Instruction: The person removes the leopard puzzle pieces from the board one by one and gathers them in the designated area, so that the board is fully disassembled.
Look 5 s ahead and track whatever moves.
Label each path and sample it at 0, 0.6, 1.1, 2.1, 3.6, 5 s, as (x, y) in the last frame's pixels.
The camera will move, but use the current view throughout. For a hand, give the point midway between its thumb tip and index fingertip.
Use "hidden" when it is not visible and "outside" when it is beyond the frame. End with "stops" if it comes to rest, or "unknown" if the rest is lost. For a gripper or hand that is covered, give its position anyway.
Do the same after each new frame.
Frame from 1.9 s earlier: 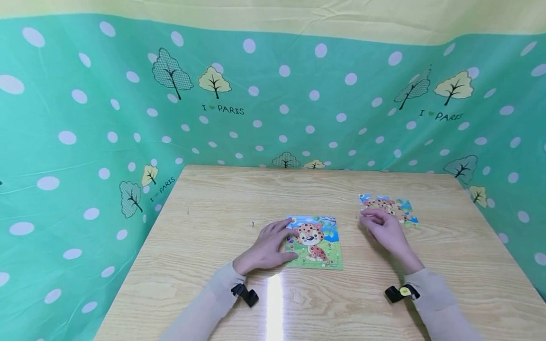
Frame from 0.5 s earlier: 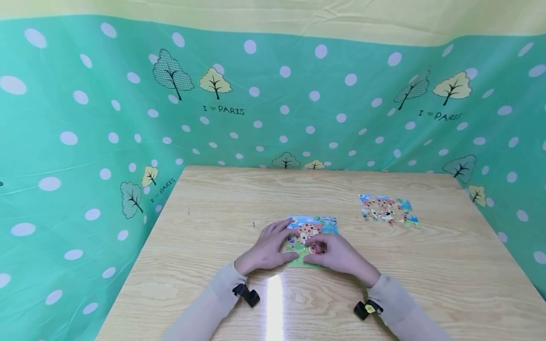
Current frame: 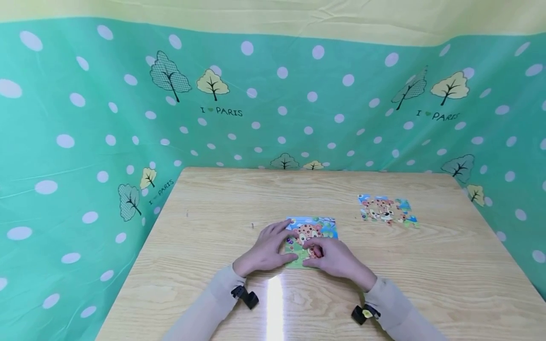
green grass puzzle piece: (299, 255) (301, 255) (301, 255) (302, 252) (328, 251) (370, 234)
right hand: (300, 259) (301, 259) (302, 259) (304, 249) (328, 247) (375, 229)

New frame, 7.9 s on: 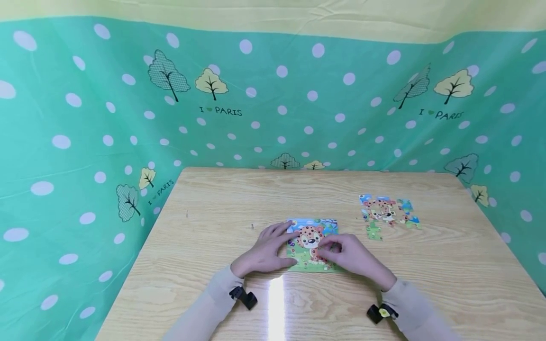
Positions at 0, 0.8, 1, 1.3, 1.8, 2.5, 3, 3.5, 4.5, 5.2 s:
leopard body puzzle piece: (316, 258) (316, 256) (317, 257) (316, 257) (317, 257) (318, 256) (323, 255) (335, 251) (360, 243) (380, 241)
right hand: (317, 253) (314, 262) (314, 261) (315, 259) (317, 258) (318, 250) (325, 252) (336, 246) (364, 235) (385, 234)

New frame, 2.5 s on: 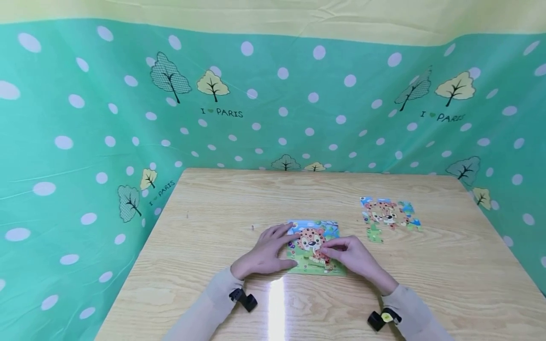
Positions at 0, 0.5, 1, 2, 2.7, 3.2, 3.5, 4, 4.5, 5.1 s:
leopard body puzzle piece: (318, 258) (324, 257) (335, 253) (360, 245) (380, 243) (394, 244) (395, 237) stops
right hand: (318, 252) (325, 254) (336, 248) (365, 237) (385, 236) (400, 237) (405, 233) (400, 239) (401, 239) (390, 235)

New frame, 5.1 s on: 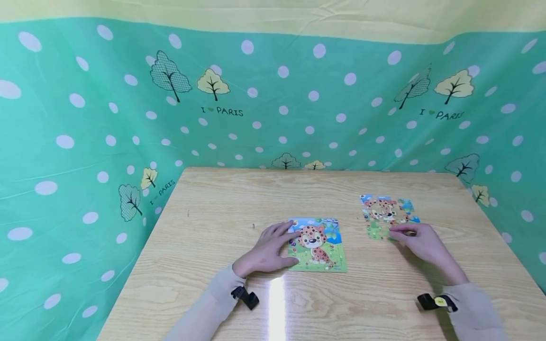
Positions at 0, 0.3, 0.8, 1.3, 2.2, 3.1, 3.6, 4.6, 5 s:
leopard tail puzzle piece: (335, 258) (335, 258) (335, 258) (335, 258) (334, 253) (335, 254) (336, 257) (340, 253) (352, 247)
right hand: (389, 232) (376, 235) (359, 238) (344, 240) (324, 257) (328, 255) (330, 250) (340, 240) (352, 235)

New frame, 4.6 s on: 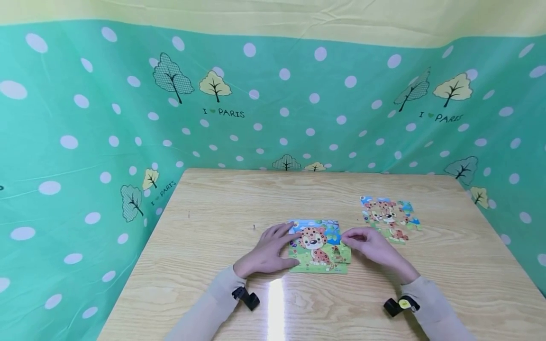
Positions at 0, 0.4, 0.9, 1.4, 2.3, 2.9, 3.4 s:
leopard tail puzzle piece: (340, 254) (352, 248) (363, 246) (373, 245) (399, 239) (416, 237) (415, 237)
right hand: (340, 241) (352, 236) (362, 233) (373, 231) (398, 226) (419, 223) (422, 224)

